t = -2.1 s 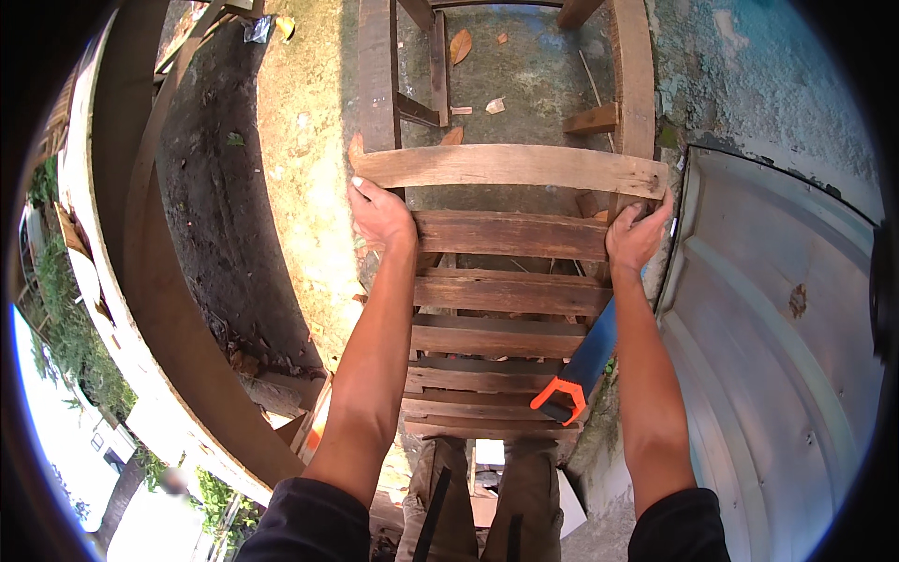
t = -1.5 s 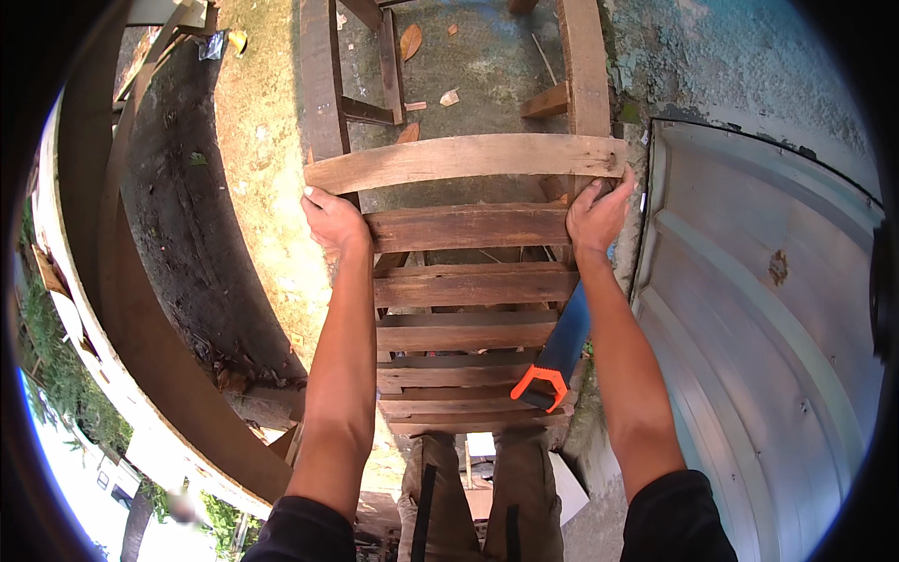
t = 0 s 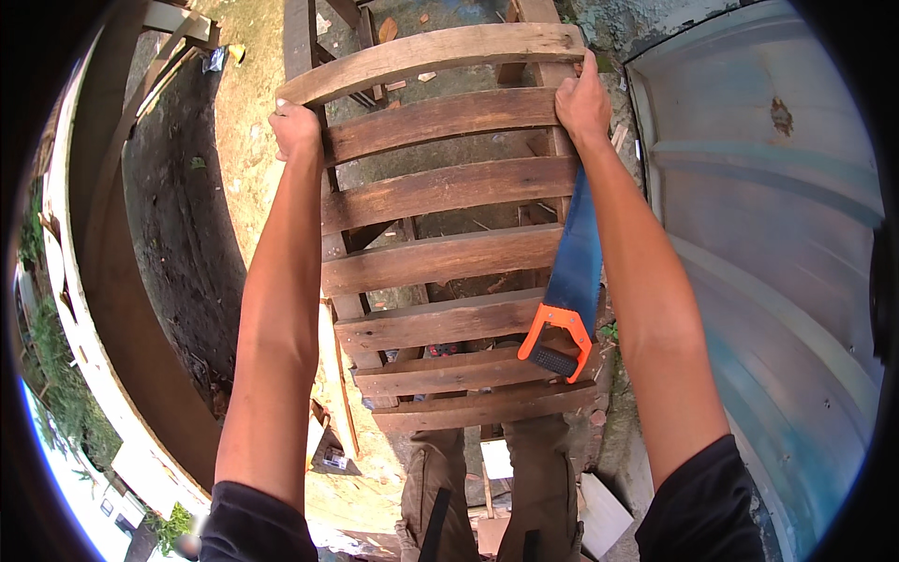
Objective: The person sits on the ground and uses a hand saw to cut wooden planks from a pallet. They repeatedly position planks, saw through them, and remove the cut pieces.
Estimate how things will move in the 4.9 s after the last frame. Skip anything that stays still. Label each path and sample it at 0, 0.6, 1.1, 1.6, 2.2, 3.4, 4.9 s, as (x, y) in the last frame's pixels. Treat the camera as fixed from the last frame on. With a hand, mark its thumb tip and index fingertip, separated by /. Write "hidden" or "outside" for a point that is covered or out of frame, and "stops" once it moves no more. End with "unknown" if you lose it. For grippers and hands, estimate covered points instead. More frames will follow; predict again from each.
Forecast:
light wooden plank: (428, 51) (428, 51) (425, 57) (423, 68) (421, 81) stops
hand saw with orange handle: (576, 274) (576, 274) (576, 267) (628, 284) (544, 114) (557, 143) (559, 163)
left hand: (280, 101)/(278, 116) (304, 113)/(276, 115) (410, 205)/(376, 177) (519, 42)/(480, 38) (509, 56)/(471, 43) (518, 57)/(475, 48) (519, 57)/(476, 49)
right hand: (569, 80)/(587, 54) (570, 76)/(594, 47) (511, 372)/(534, 342) (622, 389)/(612, 390) (552, 177)/(560, 194) (564, 210)/(569, 234) (567, 232)/(568, 251)

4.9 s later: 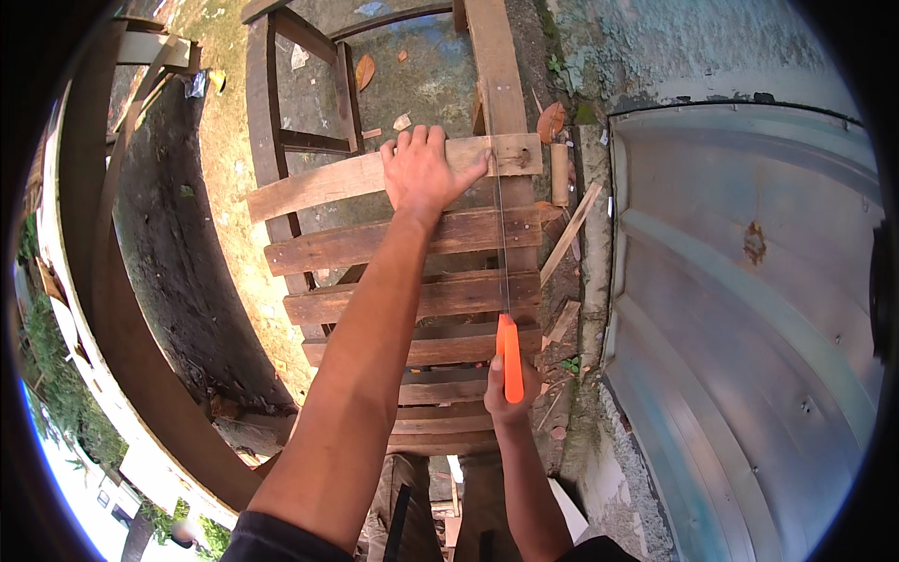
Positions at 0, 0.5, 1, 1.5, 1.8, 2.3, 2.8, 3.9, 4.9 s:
light wooden plank: (388, 170) (386, 161) (363, 155) (403, 122) (402, 124) (393, 140) (392, 137) (392, 148) (393, 147)
hand saw with orange handle: (504, 278) (544, 168) (515, 222) (611, 204) (588, 131) (568, 134) (561, 136) (560, 145) (307, 295)
left hand: (481, 157)/(439, 143) (485, 149)/(438, 135) (421, 141)/(391, 113) (261, 192)/(263, 191) (262, 191)/(261, 196) (260, 199)/(265, 197) (254, 200)/(263, 200) (257, 204)/(263, 206) (278, 195)/(274, 198)
right hand: (495, 357)/(497, 365) (528, 253)/(522, 261) (522, 283)/(513, 287) (576, 240)/(569, 245) (570, 168)/(577, 172) (554, 143)/(566, 152) (546, 143)/(559, 155) (549, 160)/(567, 163) (309, 360)/(319, 365)

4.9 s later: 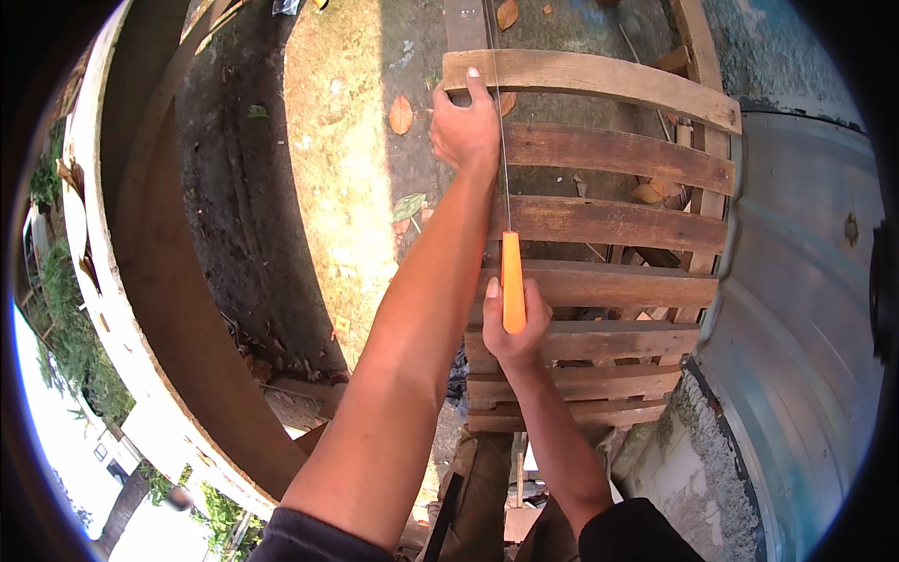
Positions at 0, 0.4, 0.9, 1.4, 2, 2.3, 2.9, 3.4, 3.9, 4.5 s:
light wooden plank: (597, 74) (595, 76) (594, 76) (598, 76) (597, 79) (597, 76) (595, 76) (602, 78) (596, 67) (651, 173)
hand saw with orange handle: (507, 197) (506, 206) (499, 206) (509, 212) (508, 213) (510, 199) (508, 189) (612, 364) (636, 422) (645, 463)
left hand: (475, 75)/(447, 87) (476, 76)/(443, 87) (479, 76)/(443, 87) (492, 80)/(446, 90) (492, 85)/(446, 92) (492, 80)/(446, 89) (491, 77)/(446, 85) (465, 75)/(438, 85) (557, 89)/(523, 32) (596, 209)/(574, 143)
right hand: (489, 286)/(502, 295) (489, 289)/(503, 302) (484, 295)/(489, 297) (488, 294)/(495, 305) (493, 294)/(494, 299) (497, 291)/(498, 294) (490, 281)/(497, 289) (592, 455)/(596, 456) (605, 495)/(602, 497) (607, 527)/(602, 524)

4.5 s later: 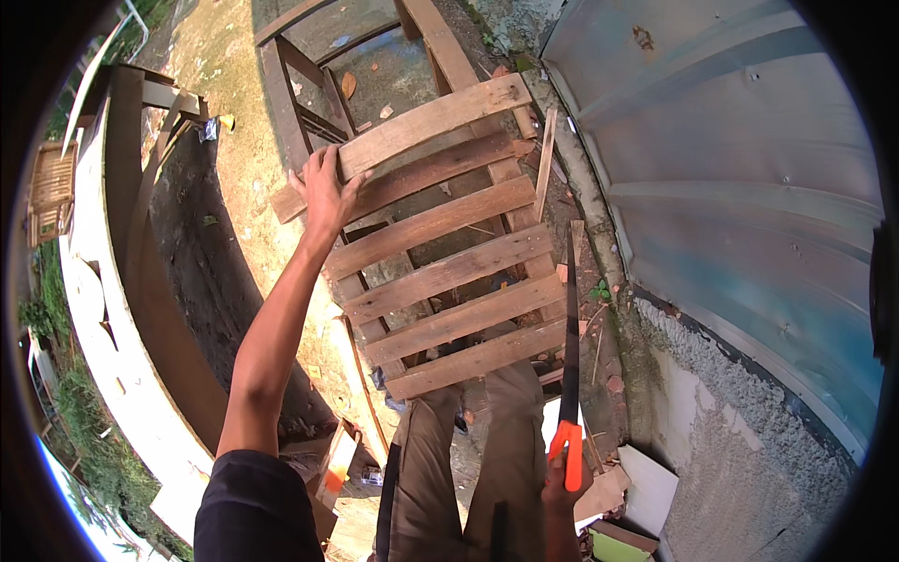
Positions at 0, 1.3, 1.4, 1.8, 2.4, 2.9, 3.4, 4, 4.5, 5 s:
light wooden plank: (400, 133) (498, 288) (502, 287) (508, 284) (508, 315) (488, 287) (497, 294) (509, 317) stops
hand saw with orange handle: (570, 377) (610, 244) (597, 247) (605, 255) (622, 333) (580, 345) (582, 330) (577, 332) (575, 334) (578, 318)
left hand: (371, 175)/(339, 147) (518, 299)/(488, 274) (517, 300)/(488, 275) (512, 301)/(493, 275) (539, 315)/(517, 296) (540, 250)/(501, 241) (565, 270)/(518, 253) (570, 297)/(550, 286) stops
right hand: (556, 459)/(556, 460) (603, 294)/(603, 297) (598, 293)/(596, 294) (627, 301)/(612, 284) (613, 376)/(610, 361) (578, 378)/(579, 378) (578, 371)/(577, 371) (577, 380)/(577, 378) (577, 384)/(578, 381) (578, 370)/(577, 368)

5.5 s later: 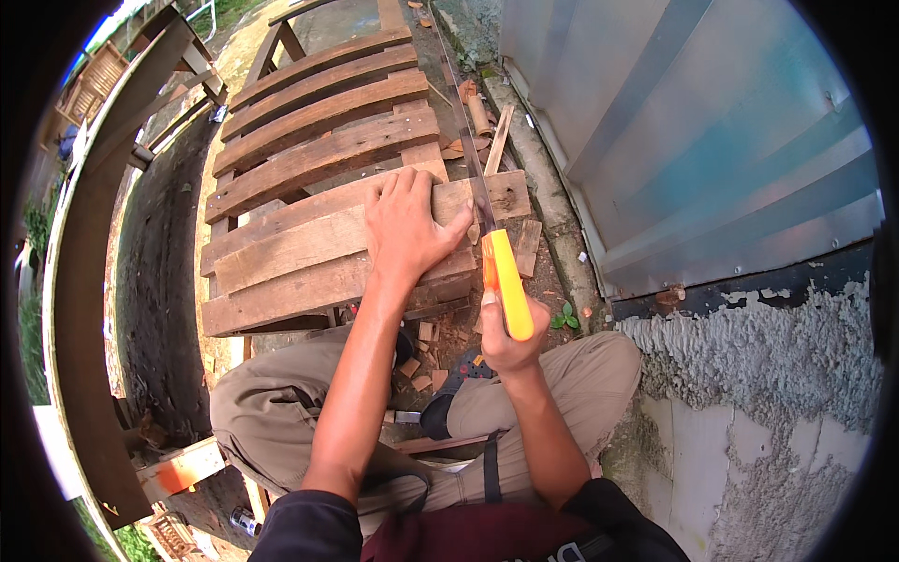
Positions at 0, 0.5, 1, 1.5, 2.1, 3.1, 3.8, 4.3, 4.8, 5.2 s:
light wooden plank: (368, 228) (372, 228) (367, 232) (370, 228) (363, 227) (344, 231) (362, 232) stops
hand saw with orange handle: (482, 200) (498, 267) (499, 330) (504, 319) (498, 267) (455, 111) (502, 292) (505, 334) (499, 322) (486, 186)
left hand: (466, 209)/(434, 190) (467, 210)/(436, 191) (463, 210)/(431, 192) (446, 188)/(430, 190) (443, 183)/(429, 185) (438, 188)/(418, 181) (425, 175)/(409, 189) stops
right hand: (491, 311)/(493, 317) (505, 368)/(506, 369) (507, 434)/(509, 430) (506, 421)/(508, 419) (501, 371)/(501, 374) (499, 193)/(499, 182) (509, 387)/(508, 386) (511, 423)/(509, 419) (503, 426)/(503, 427) (503, 291)/(500, 309)

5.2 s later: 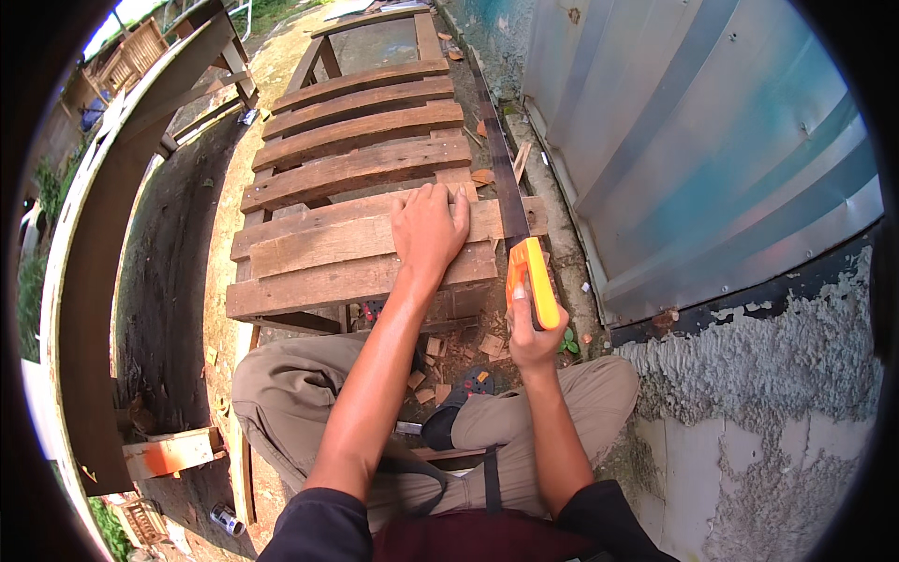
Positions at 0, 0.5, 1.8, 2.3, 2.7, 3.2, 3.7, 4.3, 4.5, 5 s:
hand saw with orange handle: (511, 208) (524, 263) (514, 201) (526, 285) (519, 355) (516, 266) (515, 236) (512, 226) (521, 314) (512, 274)
left hand: (462, 194)/(446, 204) (462, 195)/(449, 205) (461, 197)/(447, 204) (463, 194)/(448, 200) (475, 220)/(452, 205) (475, 229)/(454, 202) (490, 244)/(456, 202) (455, 179)/(434, 196) (431, 177)/(411, 186) (435, 186)/(413, 193)
right hand: (519, 301)/(515, 318) (522, 354)/(518, 362) (515, 298)/(512, 311) (524, 374)/(518, 381) (515, 434)/(513, 423) (515, 351)/(509, 364) (511, 324)/(511, 334) (510, 317)/(510, 329) (505, 401)/(505, 411) (510, 364)/(513, 375)

